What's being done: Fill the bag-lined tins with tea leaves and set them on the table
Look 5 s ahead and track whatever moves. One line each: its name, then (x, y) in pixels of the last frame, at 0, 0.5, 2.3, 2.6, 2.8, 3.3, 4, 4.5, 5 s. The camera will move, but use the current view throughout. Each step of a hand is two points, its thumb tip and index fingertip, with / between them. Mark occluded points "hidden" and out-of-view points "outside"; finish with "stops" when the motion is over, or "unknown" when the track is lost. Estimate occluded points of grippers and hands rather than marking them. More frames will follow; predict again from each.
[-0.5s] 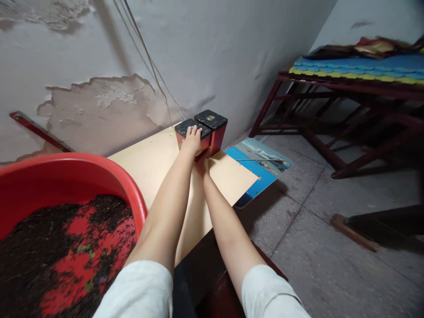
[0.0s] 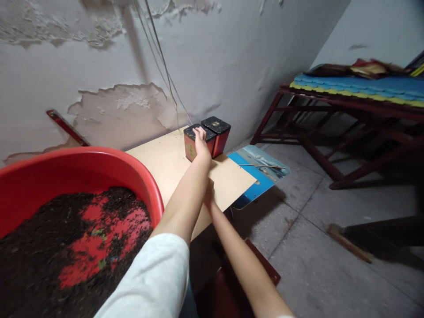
open red and black tea tin: hidden hidden hidden hidden outside (37, 277) (29, 265) (36, 266) (55, 279)
rectangular metal tin lid: hidden hidden hidden hidden hidden hidden (118, 203) (58, 263) (58, 263)
clear plastic liner bag: hidden hidden hidden hidden hidden hidden (26, 274) (33, 273) (18, 280)
left hand: (204, 144)/(206, 131) (219, 277)/(215, 259) unknown

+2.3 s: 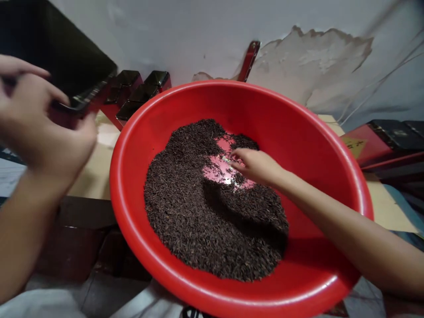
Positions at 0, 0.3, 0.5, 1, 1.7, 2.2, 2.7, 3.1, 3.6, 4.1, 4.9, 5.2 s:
open red and black tea tin: hidden hidden (228, 129) (231, 158) (224, 147) (226, 151) (232, 166) (226, 150) (231, 155) (229, 154) (226, 155) (232, 164)
rectangular metal tin lid: hidden hidden hidden hidden (270, 145) (263, 159) (263, 159) (263, 159) (263, 159) (263, 159) (263, 159) hidden
clear plastic liner bag: hidden hidden hidden hidden (220, 151) (223, 153) (226, 152) (228, 151) (232, 156) (227, 159) (239, 149) (239, 166)
right hand: (230, 165)/(231, 159) (260, 122)/(256, 118) (232, 149)/(230, 143) (229, 160)/(226, 159) (283, 139)/(279, 133) (262, 129)/(251, 125) (221, 170)/(218, 168) (241, 157)/(250, 158) (245, 145)/(249, 149) (226, 163)/(231, 156) (263, 119)/(259, 128) (245, 140)/(245, 143)

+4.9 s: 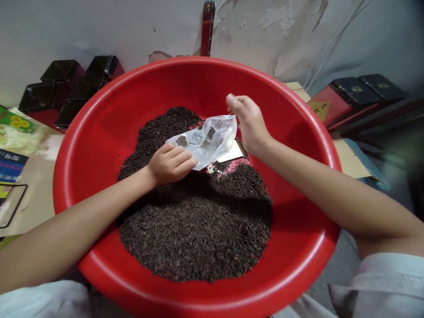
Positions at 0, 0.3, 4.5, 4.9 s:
open red and black tea tin: (195, 150) (203, 159) hidden (193, 150)
clear plastic liner bag: (207, 141) (211, 160) (212, 153) (199, 154)
left hand: (195, 161)/(193, 164) (210, 181)/(205, 182) unknown
right hand: (226, 102)/(225, 112) (213, 129)/(213, 132) (208, 166)/(204, 169) (188, 218)/(185, 187)

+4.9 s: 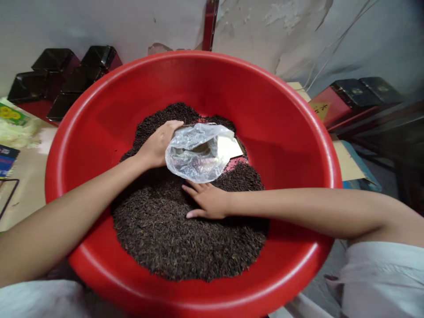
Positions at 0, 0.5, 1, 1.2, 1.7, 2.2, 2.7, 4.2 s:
handful of dark tea leaves: hidden hidden hidden hidden (190, 212) (184, 212) (200, 162) hidden
right hand: (186, 216)/(183, 185) (185, 219)/(183, 189) (190, 230)/(181, 197) (200, 250)/(178, 202) (191, 228)/(181, 202) (184, 238)/(180, 222) (191, 185)/(186, 165) (191, 159)/(186, 151)

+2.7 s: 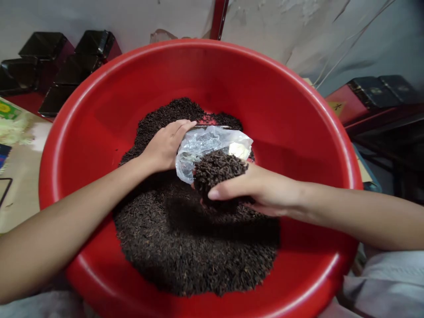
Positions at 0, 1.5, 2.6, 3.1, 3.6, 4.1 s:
open red and black tea tin: (201, 148) hidden hidden (161, 92) (175, 113) (188, 132)
clear plastic liner bag: (211, 148) hidden hidden (173, 76) (188, 104) (200, 127)
handful of dark tea leaves: hidden hidden hidden hidden (176, 197) (203, 219)
right hand: (209, 200)/(201, 175) (206, 167)/(199, 157) (177, 124)/(189, 116) (151, 184)/(142, 160) (178, 223)/(166, 206) (204, 250)/(195, 225)

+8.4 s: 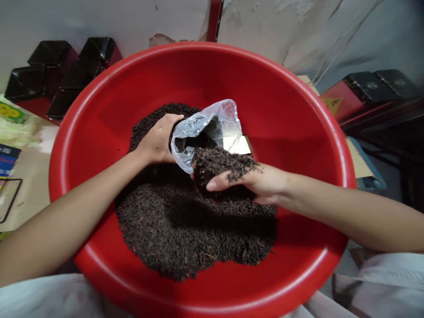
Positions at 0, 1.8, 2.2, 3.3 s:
open red and black tea tin: (194, 141) (197, 144) (185, 125) (187, 129)
clear plastic liner bag: (205, 133) (211, 139) (195, 113) (198, 119)
left hand: (187, 157)/(187, 120) (189, 160)/(195, 122) (181, 146)/(171, 111) (179, 148)/(174, 111)
right hand: (208, 189)/(201, 178) (202, 148)/(198, 145) (192, 212)/(190, 185) (196, 222)/(196, 214)

